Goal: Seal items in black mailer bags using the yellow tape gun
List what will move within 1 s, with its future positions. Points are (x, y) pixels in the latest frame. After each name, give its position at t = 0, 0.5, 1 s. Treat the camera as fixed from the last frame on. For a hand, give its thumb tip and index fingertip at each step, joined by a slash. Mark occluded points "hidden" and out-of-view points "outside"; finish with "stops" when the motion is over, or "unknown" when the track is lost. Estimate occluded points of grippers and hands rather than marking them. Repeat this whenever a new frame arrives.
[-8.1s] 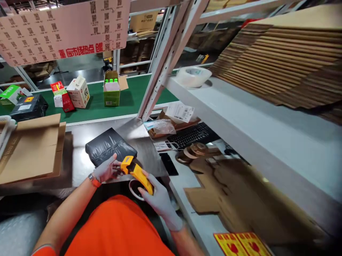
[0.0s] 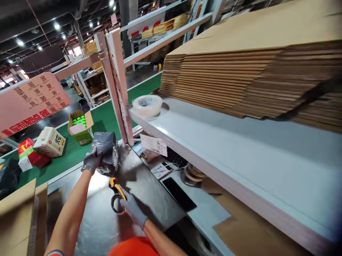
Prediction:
black mailer bag parcel: (105, 151) (102, 169) (105, 171)
yellow tape gun: (118, 193) (130, 190) (119, 204)
left hand: (101, 153)/(94, 149) (115, 178)/(104, 172) (88, 164)/(84, 160)
right hand: (123, 203)/(115, 188) (133, 200)/(128, 190) (121, 210)/(118, 198)

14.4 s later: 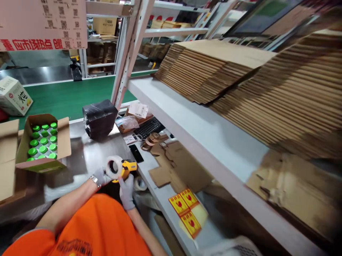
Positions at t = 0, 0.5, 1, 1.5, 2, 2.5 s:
yellow tape gun: (125, 169) (121, 175) (124, 176) (120, 182) (116, 168) (112, 154)
right hand: (119, 174)/(124, 174) (117, 183)/(118, 173) (114, 183)/(117, 174) (119, 190)/(120, 177) unknown

